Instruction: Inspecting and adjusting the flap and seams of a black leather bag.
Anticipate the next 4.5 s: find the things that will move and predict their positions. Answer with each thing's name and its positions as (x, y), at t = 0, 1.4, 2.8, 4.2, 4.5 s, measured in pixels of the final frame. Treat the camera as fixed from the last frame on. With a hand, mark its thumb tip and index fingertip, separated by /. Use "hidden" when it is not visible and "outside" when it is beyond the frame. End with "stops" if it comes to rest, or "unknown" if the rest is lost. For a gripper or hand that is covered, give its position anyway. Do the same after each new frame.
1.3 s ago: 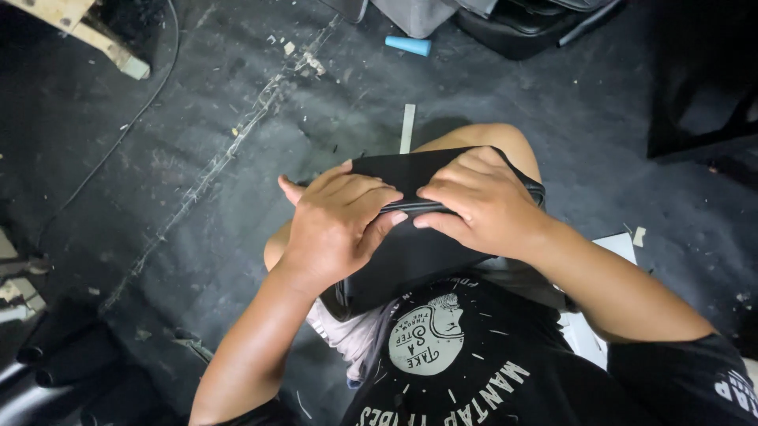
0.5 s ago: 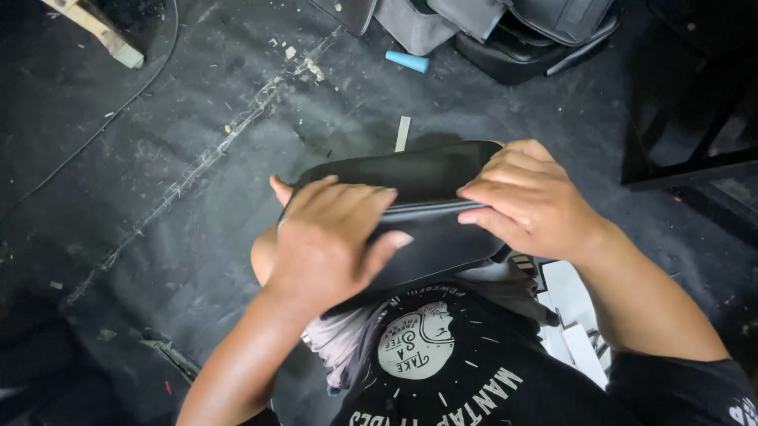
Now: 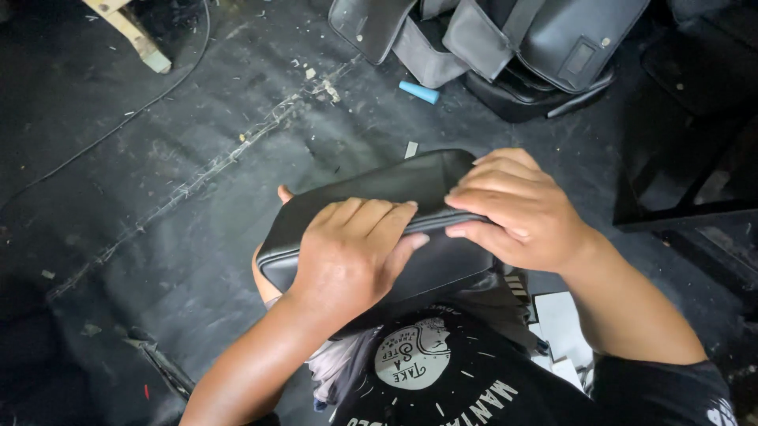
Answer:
black leather flap bag: (409, 225) (351, 263) (342, 282) (378, 266) (379, 262)
left hand: (426, 232)/(414, 204) (344, 241)/(334, 211) (340, 272)/(321, 243) (379, 285)/(372, 266) (378, 296)/(377, 267)
right hand: (449, 221)/(447, 201) (350, 242)/(350, 228) (338, 276)/(341, 256) (402, 279)/(402, 266) (400, 288)/(405, 272)

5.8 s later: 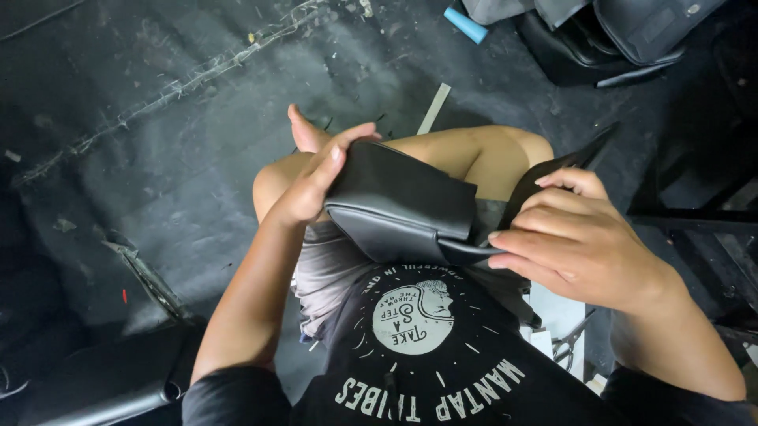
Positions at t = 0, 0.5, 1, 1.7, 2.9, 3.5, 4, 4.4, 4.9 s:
black leather flap bag: (415, 211) (413, 205) (392, 203) (505, 209) (510, 208) (502, 202) (504, 201) (509, 196) (527, 204)
left hand: (339, 147)/(372, 131) (322, 179)/(329, 163) (361, 282)/(332, 246) (417, 183)/(418, 158) (447, 188)/(436, 176) (410, 155)/(422, 143) (423, 165)/(425, 138) (430, 193)/(423, 158) (432, 240)/(425, 187)
right hand: (492, 259)/(498, 241) (513, 251)/(526, 206) (456, 158)/(424, 121) (591, 201)/(595, 198) (588, 216)/(597, 231) (609, 204)/(569, 219) (627, 173)/(577, 159) (590, 102)/(586, 86) (627, 117)/(627, 72)

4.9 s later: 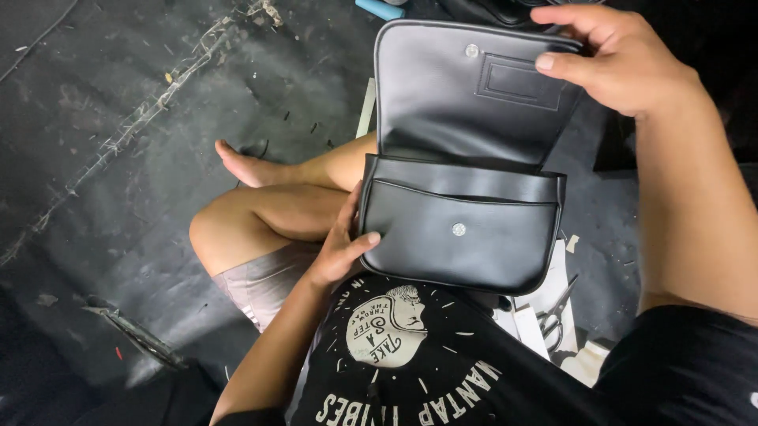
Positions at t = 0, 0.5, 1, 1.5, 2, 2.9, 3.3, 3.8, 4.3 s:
black leather flap bag: (464, 183) (453, 183) (432, 178) (426, 176) (431, 174) (468, 154) (446, 128) stops
left hand: (376, 240)/(365, 184) (367, 179)/(366, 143) (371, 157)/(359, 136) (365, 153)/(358, 136) (365, 151)/(359, 135) (368, 188)/(344, 108) (364, 153)/(350, 108) (373, 166)/(346, 112) (339, 115)/(334, 81)
right hand: (547, 69)/(538, 19) (524, 107)/(519, 79) (465, 197)/(457, 184) (456, 191)/(451, 182) (458, 191)/(453, 182) (537, 176)/(621, 106) (471, 172)/(595, 92) (459, 174)/(565, 109) (519, 155)/(547, 84)

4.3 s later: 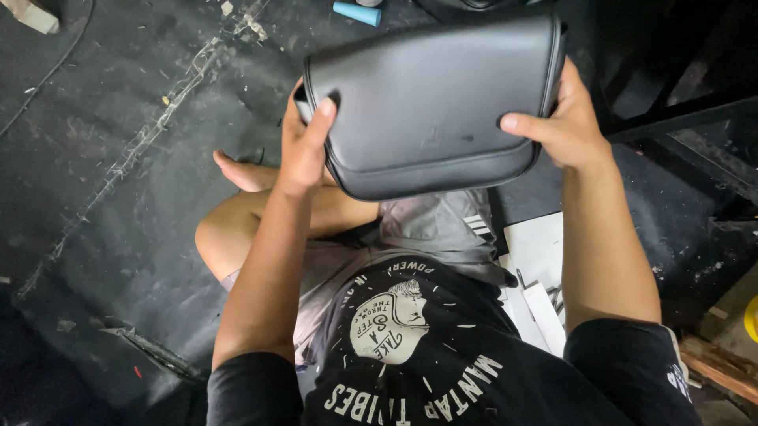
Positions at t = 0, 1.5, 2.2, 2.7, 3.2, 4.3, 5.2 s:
black leather flap bag: (431, 104) (434, 98) (440, 92) (438, 113) (427, 109) (374, 143) (391, 159)
left hand: (329, 107)/(320, 75) (331, 92)/(331, 58) (322, 68)/(319, 47) (352, 148)/(323, 58) (356, 130)/(307, 57) (240, 220)/(262, 142) (313, 191)/(291, 151)
right hand: (510, 126)/(529, 52) (535, 71)/(535, 48) (537, 47)/(520, 59) (543, 58)/(515, 80) (535, 55)/(511, 71) (490, 117)/(489, 16) (513, 80)/(474, 69)

